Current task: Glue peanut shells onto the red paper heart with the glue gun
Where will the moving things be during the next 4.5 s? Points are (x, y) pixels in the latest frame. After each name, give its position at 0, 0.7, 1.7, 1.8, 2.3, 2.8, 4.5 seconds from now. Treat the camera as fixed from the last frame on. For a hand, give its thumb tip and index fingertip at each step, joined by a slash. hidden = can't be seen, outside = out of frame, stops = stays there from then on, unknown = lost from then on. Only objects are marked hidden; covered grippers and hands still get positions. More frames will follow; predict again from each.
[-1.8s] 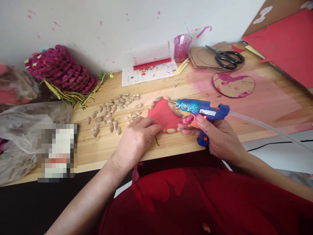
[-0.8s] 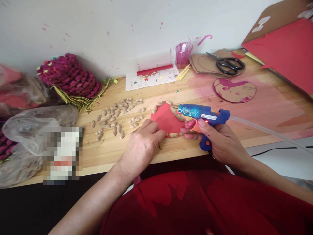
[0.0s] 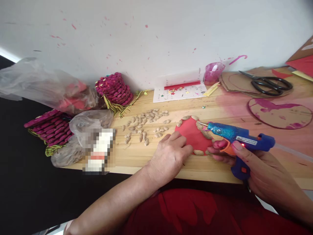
blue hot glue gun: (237, 140) (238, 139) (256, 137) (259, 139) (268, 151) (253, 152) hidden
red paper heart edged with peanut shells: (194, 136) (194, 136) (194, 136) (194, 136) (207, 148) (205, 142) (205, 142)
left hand: (191, 151)/(187, 154) (192, 152)/(187, 155) (169, 131)/(175, 118) (171, 132)/(176, 118) (179, 133)/(183, 122) (168, 142)/(182, 134) unknown
right hand: (229, 143)/(221, 145) (226, 143)/(220, 144) (251, 134)/(235, 134) (253, 137)/(236, 135) (262, 150)/(244, 151) (248, 150)/(233, 154) unknown

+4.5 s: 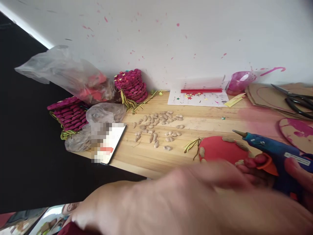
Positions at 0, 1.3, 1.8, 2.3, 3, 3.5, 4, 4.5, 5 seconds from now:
blue hot glue gun: hidden hidden (276, 158) (278, 156) (277, 158) (278, 156) (288, 160) (289, 160) (286, 159)

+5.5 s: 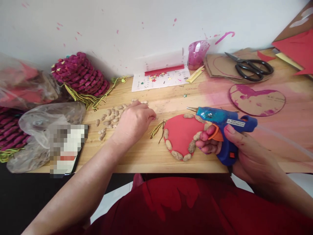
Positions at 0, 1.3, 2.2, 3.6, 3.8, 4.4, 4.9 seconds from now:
blue hot glue gun: (227, 124) (256, 169) (227, 178) (242, 206) (241, 203) (239, 198) (236, 195)
peanut shell: hidden (163, 133) (195, 193) (160, 175) (160, 176) stops
left hand: (152, 115)/(154, 119) (164, 140)/(157, 132) (196, 209)/(194, 179) (158, 188)/(164, 159) (160, 189)/(164, 160) (161, 188)/(166, 160) (161, 189)/(166, 164)
right hand: (220, 125)/(211, 131) (244, 177)/(220, 184) (196, 199)/(198, 193) (228, 226)/(216, 221) (225, 219)/(214, 217) (225, 218)/(214, 215) (222, 214)/(211, 209)

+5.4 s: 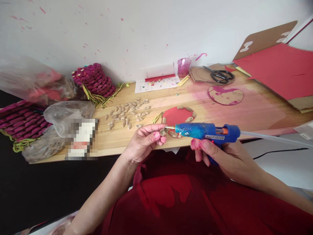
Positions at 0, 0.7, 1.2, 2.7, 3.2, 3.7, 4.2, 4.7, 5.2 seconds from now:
blue hot glue gun: (207, 133) (206, 132) (204, 133) (205, 138) (204, 138) (204, 136) (204, 135) (200, 131) (212, 107)
peanut shell: (163, 133) (163, 132) (162, 133) (159, 131) (159, 132) (160, 131) (160, 130) (160, 127) (164, 109)
left hand: (162, 134)/(165, 127) (161, 135)/(165, 128) (161, 136)/(164, 128) (159, 134)/(162, 126) (159, 135)/(161, 127) (159, 135)/(161, 126) (159, 134)/(162, 126) (160, 130)/(163, 124) (162, 111)/(165, 105)
right hand: (199, 141)/(196, 151) (198, 141)/(196, 152) (196, 141)/(196, 151) (196, 147)/(199, 162) (196, 146)/(195, 157) (195, 145)/(196, 157) (197, 142)/(197, 154) (194, 137)/(195, 149) (202, 111)/(198, 120)

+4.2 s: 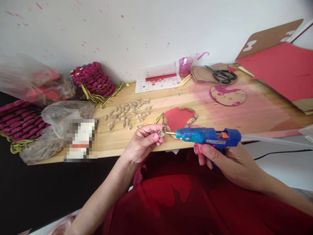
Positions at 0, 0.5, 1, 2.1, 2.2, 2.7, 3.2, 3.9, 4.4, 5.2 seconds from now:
blue hot glue gun: (208, 138) (204, 133) (215, 109) (211, 102) (211, 103) (211, 103) (211, 103) (212, 104) (212, 105) (213, 106)
peanut shell: (161, 133) (162, 129) (166, 110) hidden hidden hidden hidden (174, 109) stops
left hand: (161, 137)/(164, 128) (162, 132)/(164, 125) (164, 112)/(167, 106) (171, 107)/(172, 113) (171, 107)/(172, 113) (172, 108)/(175, 112) stops
right hand: (200, 145)/(200, 157) (197, 140)/(198, 152) (205, 113)/(200, 122) (203, 107)/(196, 111) stops

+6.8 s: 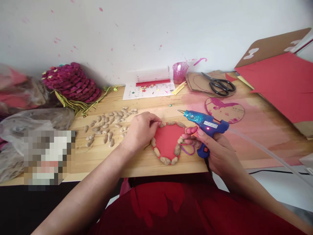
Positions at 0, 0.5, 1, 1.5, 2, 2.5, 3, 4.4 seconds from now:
blue hot glue gun: (206, 125) (206, 127) (203, 125) (204, 126) (204, 125) (217, 132) (214, 135) (205, 127)
red paper heart edged with peanut shells: (168, 141) (168, 141) (168, 141) (168, 141) (168, 141) (173, 140) (173, 136) (168, 134)
peanut shell: (162, 125) (162, 124) (162, 124) (162, 124) (157, 127) (158, 132) (157, 131) hidden
left hand: (156, 122)/(160, 123) (123, 128)/(122, 136) (123, 135)/(131, 133) (147, 142)/(153, 135) (146, 149)/(152, 141) (148, 154)/(154, 147) (148, 151)/(156, 152) (155, 156)/(163, 153)
right hand: (196, 128)/(191, 130) (194, 129)/(191, 131) (192, 130)/(190, 131) (191, 131)/(190, 133) (190, 130)/(189, 129) (202, 136)/(199, 137) (203, 139)/(197, 143) (194, 129)/(194, 130)

